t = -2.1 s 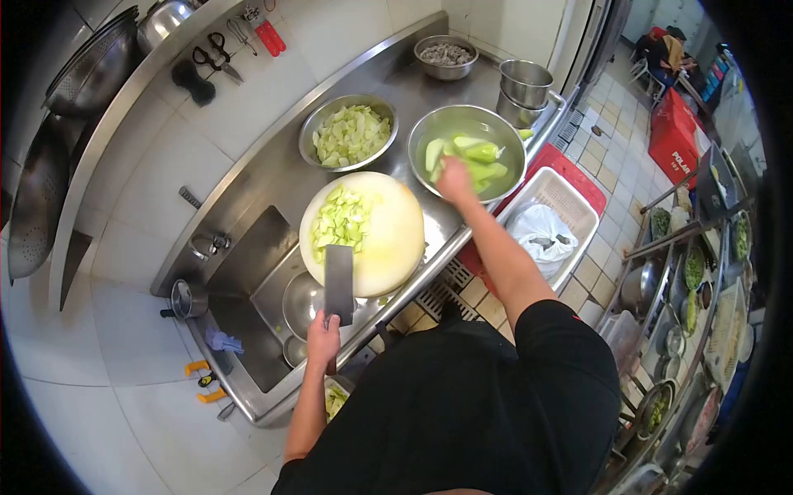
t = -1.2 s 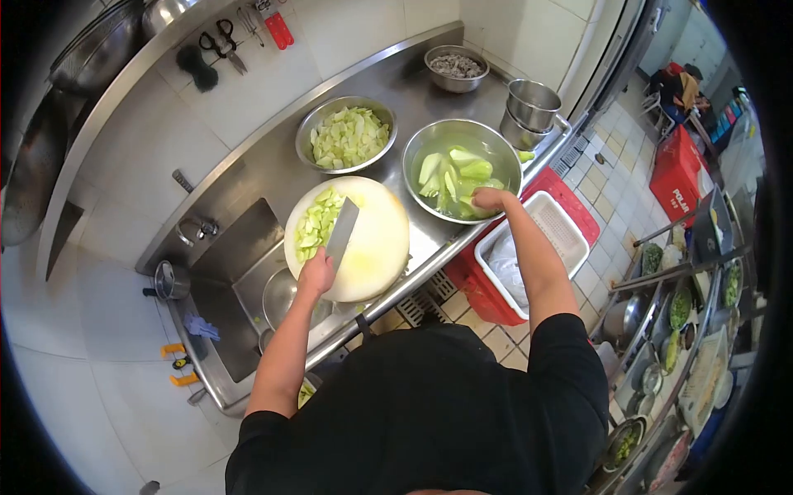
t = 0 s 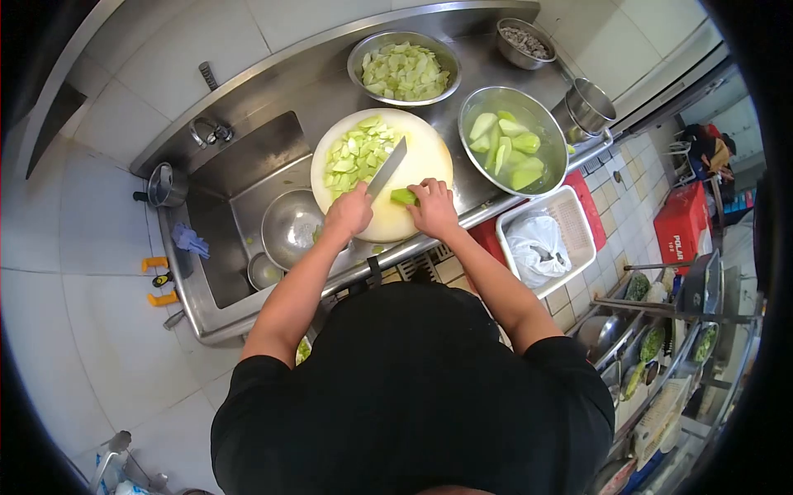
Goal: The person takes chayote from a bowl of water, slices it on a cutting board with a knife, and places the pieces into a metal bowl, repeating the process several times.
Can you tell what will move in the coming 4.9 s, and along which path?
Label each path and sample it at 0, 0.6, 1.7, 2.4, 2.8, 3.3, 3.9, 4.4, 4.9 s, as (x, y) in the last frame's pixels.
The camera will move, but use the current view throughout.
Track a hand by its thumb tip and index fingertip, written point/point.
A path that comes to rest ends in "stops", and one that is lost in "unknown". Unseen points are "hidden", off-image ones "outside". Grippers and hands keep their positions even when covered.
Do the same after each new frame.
steel cleaver with wooden handle: (383, 174) (374, 199) (370, 223) (350, 227) (351, 231) (358, 225) (357, 218) (369, 216) (381, 200)
left hand: (368, 196)/(362, 192) (356, 231)/(353, 221) (354, 239)/(346, 243) (335, 244)/(328, 247) (339, 248)/(339, 252) (345, 240)/(348, 242) (345, 228)/(344, 236) (360, 227)/(360, 233) (360, 228)/(352, 225)
right hand: (409, 209)/(412, 188) (415, 210)/(412, 184) (414, 211)/(417, 199) (407, 208)/(394, 188) (408, 220)/(408, 191) (405, 218)/(408, 204) stops

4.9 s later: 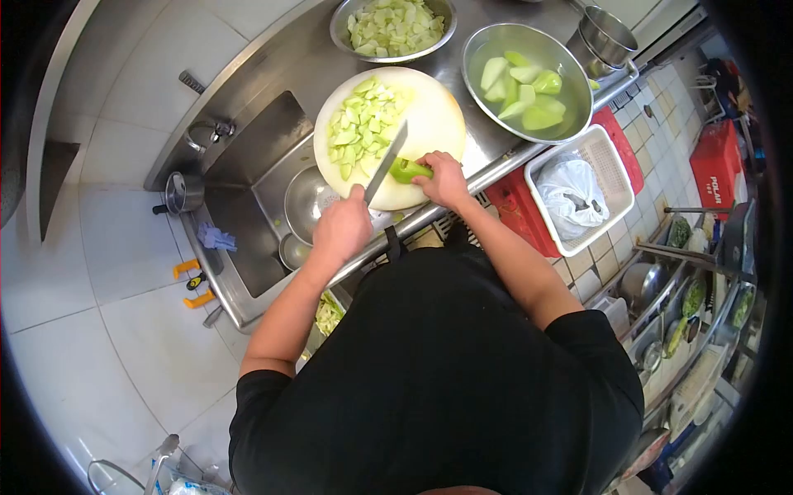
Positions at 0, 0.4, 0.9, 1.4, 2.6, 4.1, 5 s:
steel cleaver with wooden handle: (383, 171) (403, 181) (404, 168) (359, 175) (256, 168) (378, 183) (382, 185)
peeled green chayote piece: (410, 171) (407, 166) (408, 166) (397, 159) (384, 172) (402, 172) (405, 173)
left hand: (365, 205)/(357, 203) (373, 224)/(372, 218) (382, 204)/(378, 199) (349, 204)/(345, 204) (261, 199)/(266, 195) (366, 216)/(357, 211) (372, 216)/(362, 212)
right hand: (416, 179)/(422, 166) (414, 177)/(419, 164) (414, 177)/(420, 163) (394, 171)/(406, 156) (373, 195)/(373, 167) (417, 174)/(401, 166) (415, 177)/(404, 167)

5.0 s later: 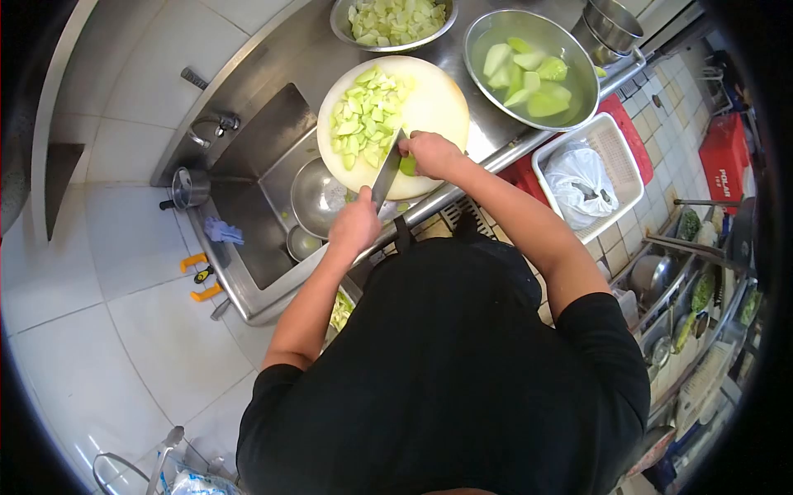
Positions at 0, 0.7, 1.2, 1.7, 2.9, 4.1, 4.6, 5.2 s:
steel cleaver with wooden handle: (385, 174) (390, 170) (394, 175) (397, 173) (404, 180) stops
peeled green chayote piece: (409, 162) (412, 164) (414, 164) (418, 166) (425, 169) (426, 170) (428, 170) hidden
right hand: (419, 165)/(408, 156) (420, 169)/(415, 159) (420, 170)/(418, 159) (425, 160)/(422, 159) (432, 166)/(428, 165) (433, 171)/(431, 169) (437, 176)/(435, 172) (430, 176)/(430, 172)

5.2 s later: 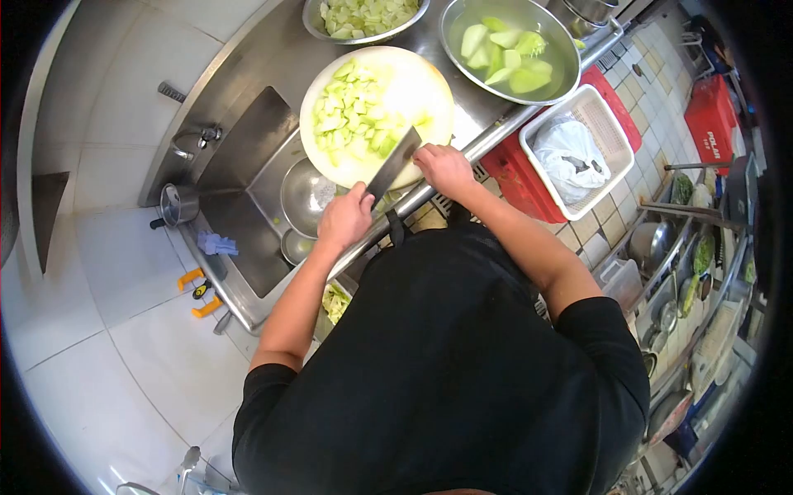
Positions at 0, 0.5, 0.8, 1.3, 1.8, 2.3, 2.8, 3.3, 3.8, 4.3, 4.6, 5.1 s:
steel cleaver with wooden handle: (390, 171) (325, 158) (304, 174) (285, 222) (312, 254) (322, 239) (332, 236) (333, 237) (317, 235) (290, 140) (303, 110) (394, 146)
single chayote slice: hidden hidden (382, 204) (382, 204) (382, 204) (376, 214) (369, 217) (374, 216) (354, 214) (339, 113) hidden hidden
left hand: (369, 199)/(361, 194) (318, 179)/(305, 170) (285, 210)/(269, 204) (278, 246)/(282, 255) (296, 258)/(296, 267) (307, 241)/(304, 249) (316, 239)/(318, 246) (317, 241)/(318, 248) (300, 242)/(304, 250) (270, 165)/(267, 172) (292, 145)/(283, 152) (376, 170)/(365, 176)
right hand: (420, 163)/(419, 158) (331, 130)/(345, 77) (357, 107)/(358, 82) (373, 208)/(369, 202) (385, 216)/(388, 198) (368, 226)/(365, 209) (364, 227)/(363, 208) (368, 227)/(368, 215) (348, 221)/(346, 212) (341, 135)/(330, 127) (377, 106)/(377, 92) (489, 70)/(495, 50)

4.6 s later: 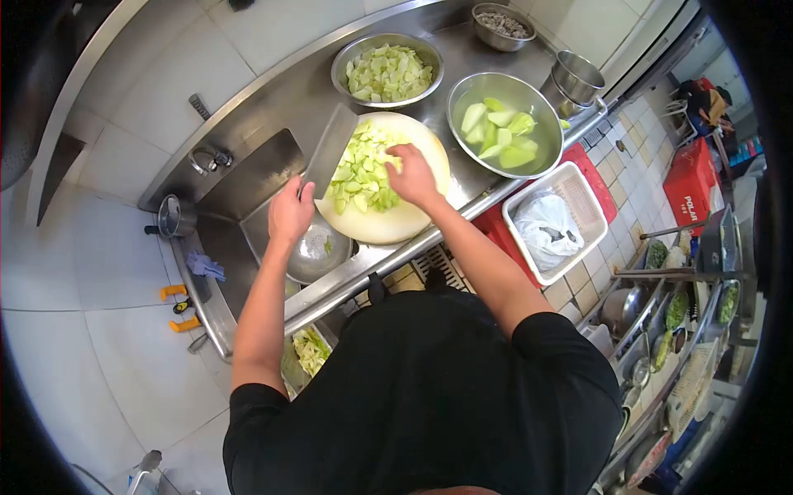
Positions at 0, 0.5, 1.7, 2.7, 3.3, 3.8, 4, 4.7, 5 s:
steel cleaver with wooden handle: (327, 156) (394, 204) (357, 215) (359, 94) (337, 157) (304, 214) (336, 216) (360, 149) (355, 72)
pile of chayote slices: (368, 168) (368, 168) (367, 159) (387, 139) (364, 161) (375, 184) (372, 184) (376, 106) (375, 64)
left hand: (312, 185)/(302, 190) (376, 222)/(365, 226) (361, 226)/(363, 232) (360, 119)/(358, 120) (331, 189)/(328, 182) (294, 228)/(300, 232) (329, 232)/(335, 238) (366, 164)/(370, 172) (363, 89)/(364, 92)
right hand: (388, 166)/(389, 153) (484, 146)/(491, 129) (349, 192)/(367, 170) (393, 46)/(407, 42) (362, 154)/(367, 138) (379, 197)/(388, 158) (361, 207)/(377, 166) (358, 120)/(372, 95) (366, 55)/(380, 46)

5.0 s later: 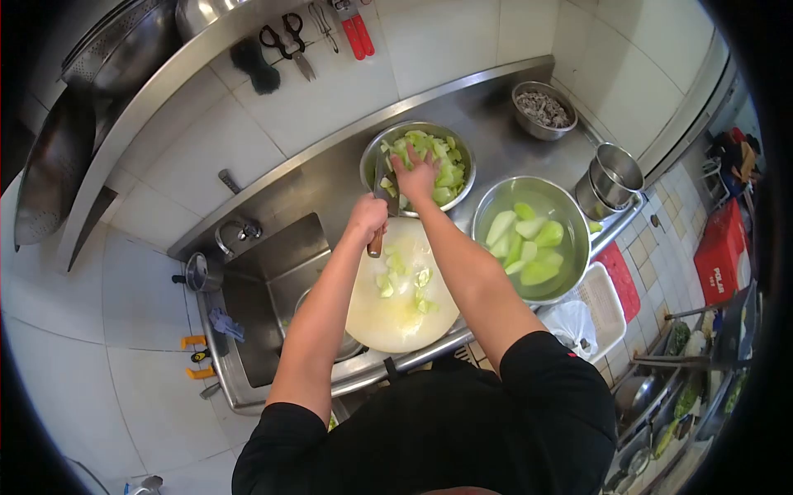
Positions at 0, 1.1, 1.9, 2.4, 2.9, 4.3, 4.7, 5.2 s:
steel cleaver with wooden handle: (378, 183) (358, 288) (391, 330) (389, 335) (394, 266) (334, 322) (409, 331) (413, 327)
small handful of chayote slices: (404, 280) (390, 303) (384, 309) (394, 308) (403, 217) hidden hidden hidden
peeled green chayote piece: hidden hidden hidden hidden hidden (526, 222) (504, 216) (492, 225)
left hand: (385, 204)/(385, 208) (347, 315)/(345, 307) (393, 344)/(396, 348) (388, 352)/(392, 355) (400, 278)/(401, 283) (326, 343)/(322, 336) (388, 351)/(385, 342) (397, 345)/(393, 339)
right hand: (392, 159)/(409, 146) (393, 284)/(395, 270) (377, 308)/(386, 291) (387, 308)/(396, 291) (395, 215)/(403, 201) (507, 243)/(524, 229) (491, 221)/(509, 209) (490, 214)/(489, 222)

